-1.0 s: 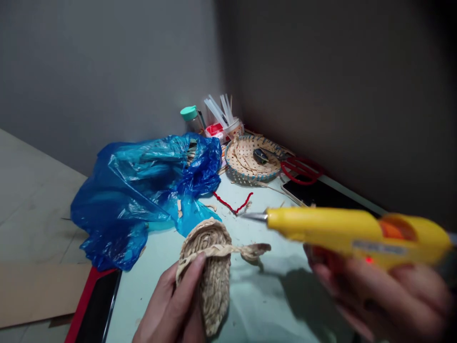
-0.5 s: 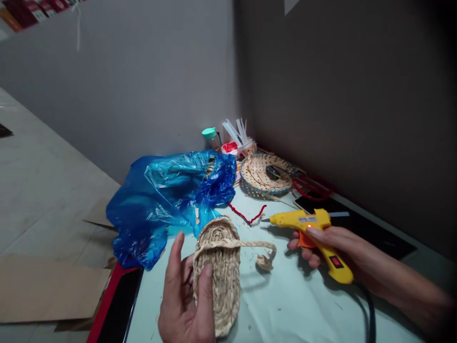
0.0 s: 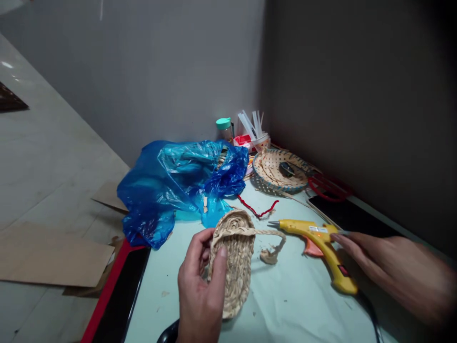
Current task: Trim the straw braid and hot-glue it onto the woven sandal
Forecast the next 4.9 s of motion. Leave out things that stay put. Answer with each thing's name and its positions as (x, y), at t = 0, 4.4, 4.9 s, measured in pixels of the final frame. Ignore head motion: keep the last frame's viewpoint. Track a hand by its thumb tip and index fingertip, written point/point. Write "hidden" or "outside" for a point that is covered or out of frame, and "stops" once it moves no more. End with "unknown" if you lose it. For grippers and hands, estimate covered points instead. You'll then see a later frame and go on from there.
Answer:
yellow hot glue gun: (319, 236) (336, 228) (336, 228)
woven straw sandal with braid: (233, 263) (282, 249) (278, 251)
right hand: (335, 239)/(337, 255) (321, 244)/(299, 257) (299, 237)/(295, 255)

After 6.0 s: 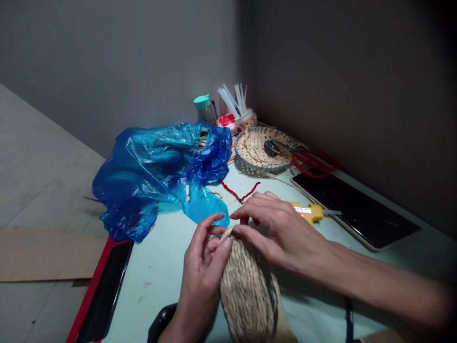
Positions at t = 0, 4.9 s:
woven straw sandal with braid: (246, 288) (213, 308)
left hand: (230, 234)/(222, 218) (215, 316)/(204, 286)
right hand: (236, 225)/(232, 224) outside/(214, 313)

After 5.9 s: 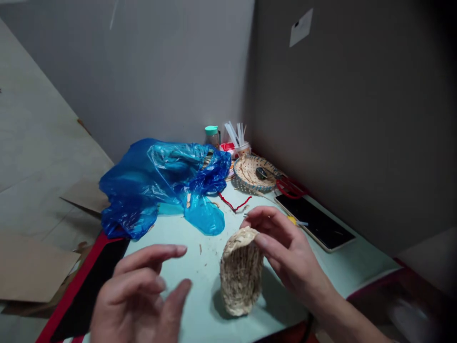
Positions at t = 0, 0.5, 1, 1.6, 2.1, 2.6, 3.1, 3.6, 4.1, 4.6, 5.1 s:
woven straw sandal with braid: (241, 272) (256, 280) (225, 288) (204, 292) (200, 290) (198, 289) (204, 286) (205, 286) (212, 284) (213, 292) (211, 298)
right hand: (252, 235)/(250, 220) (253, 222)/(233, 215) (227, 231)/(216, 219) (203, 251)/(202, 242) (226, 267)/(214, 257) (223, 279)/(219, 278) (227, 275)/(222, 277) (225, 273)/(222, 281) (222, 260)/(222, 270) (225, 273)/(217, 272) (222, 276)/(215, 279)

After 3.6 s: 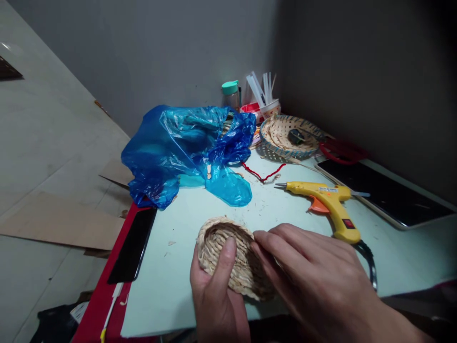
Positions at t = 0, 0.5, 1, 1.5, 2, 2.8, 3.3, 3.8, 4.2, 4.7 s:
woven straw sandal with braid: (236, 258) (243, 255) (245, 263) (243, 269) (243, 264) (247, 261) (255, 259) (259, 257) (254, 253) (264, 254)
left hand: (229, 232)/(214, 221) (230, 228)/(218, 214) (222, 232)/(218, 216) (220, 225)/(225, 229) (222, 229)/(225, 227) (227, 246)/(227, 240) (238, 258)/(242, 249) unknown
right hand: (263, 248)/(258, 256) (253, 232)/(254, 243) (257, 245)/(247, 243) (254, 249)/(245, 251) (273, 258)/(248, 236) (274, 257)/(254, 234) (293, 265)/(263, 252) (285, 263)/(262, 252) (276, 247)/(267, 229) (293, 242)/(276, 240)

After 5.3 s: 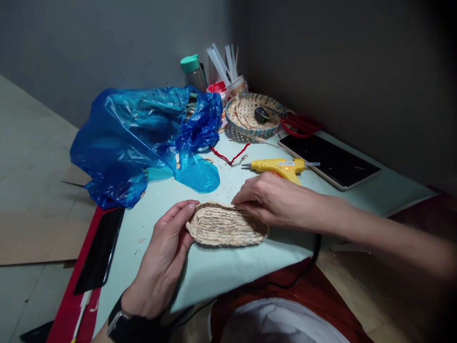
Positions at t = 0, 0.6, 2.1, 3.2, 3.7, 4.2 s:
woven straw sandal with braid: (227, 226) (220, 224) (208, 222) (216, 206) (196, 191) (206, 193)
left hand: (200, 202)/(198, 202) (204, 196)/(200, 196) (208, 196)/(197, 200) (197, 200)/(197, 198) (188, 206)/(189, 193) (196, 209)/(209, 197)
right hand: (244, 205)/(248, 218) (234, 208)/(233, 213) (232, 150)/(222, 150) (266, 175)/(255, 157) (301, 196)/(295, 176) (257, 218)/(227, 200)

